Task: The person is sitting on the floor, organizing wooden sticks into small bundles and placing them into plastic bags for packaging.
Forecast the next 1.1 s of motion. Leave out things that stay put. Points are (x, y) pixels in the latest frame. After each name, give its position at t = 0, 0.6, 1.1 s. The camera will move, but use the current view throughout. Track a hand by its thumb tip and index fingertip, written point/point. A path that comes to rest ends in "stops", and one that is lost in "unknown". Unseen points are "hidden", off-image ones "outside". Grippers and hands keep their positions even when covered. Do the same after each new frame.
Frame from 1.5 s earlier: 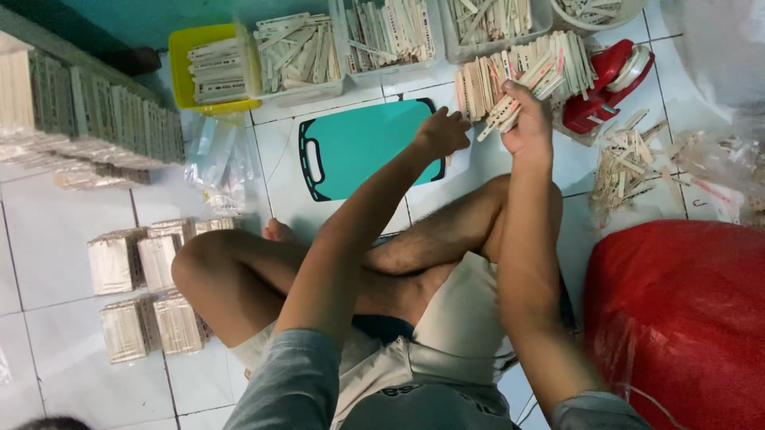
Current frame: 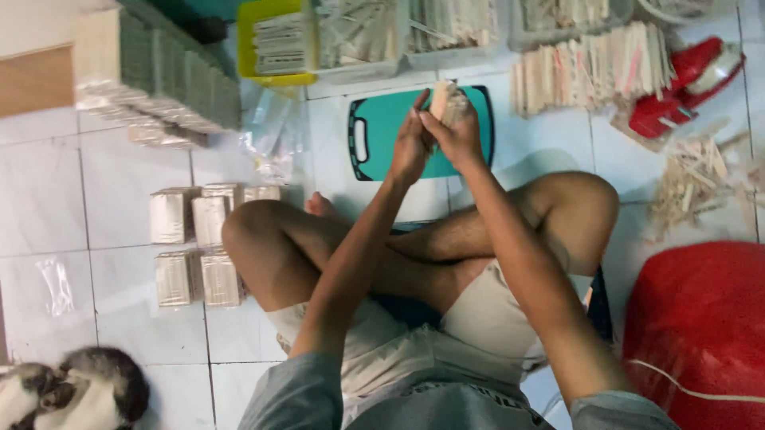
bundle of wooden sticks: (447, 104) (425, 130) (439, 110)
left hand: (416, 107)/(430, 90) (423, 91)/(439, 73) (412, 89)/(419, 81)
right hand: (420, 117)/(436, 98) (408, 131)/(427, 105) (411, 128)/(424, 118)

